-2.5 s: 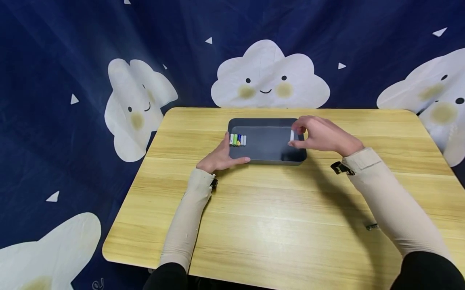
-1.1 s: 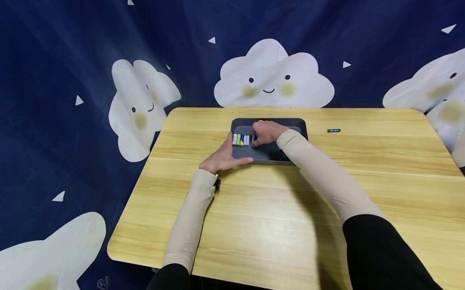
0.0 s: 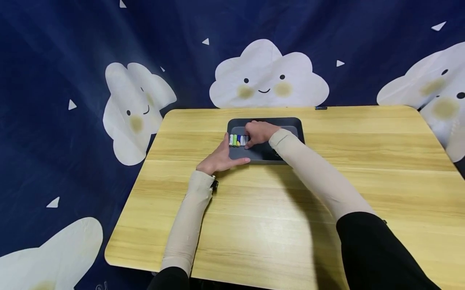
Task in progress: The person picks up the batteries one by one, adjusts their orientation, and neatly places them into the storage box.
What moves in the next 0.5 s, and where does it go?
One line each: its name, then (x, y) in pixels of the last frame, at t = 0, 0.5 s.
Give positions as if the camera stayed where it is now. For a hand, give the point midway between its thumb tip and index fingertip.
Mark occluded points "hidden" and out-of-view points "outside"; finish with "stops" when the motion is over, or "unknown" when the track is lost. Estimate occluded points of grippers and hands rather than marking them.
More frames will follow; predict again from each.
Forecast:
right hand: (245, 145) (262, 120)

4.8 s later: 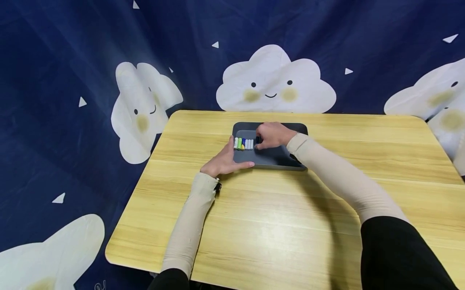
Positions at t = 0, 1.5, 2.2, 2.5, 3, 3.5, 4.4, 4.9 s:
right hand: (256, 144) (258, 142) (321, 137) (351, 155) (376, 194) (389, 240) (389, 245) (382, 242)

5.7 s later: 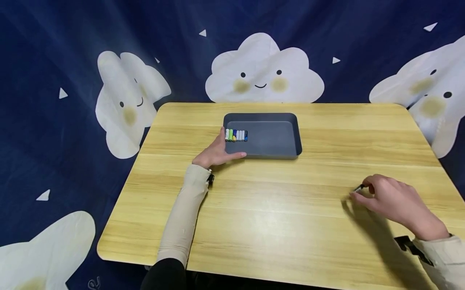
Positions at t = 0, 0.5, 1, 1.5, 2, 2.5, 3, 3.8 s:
dark green battery: (358, 188) (343, 162) (323, 144) (297, 133) (274, 123) (259, 124) (251, 133) (249, 136)
right hand: (355, 195) (342, 167) (323, 149) (298, 137) (277, 128) (259, 128) (251, 137) (249, 141)

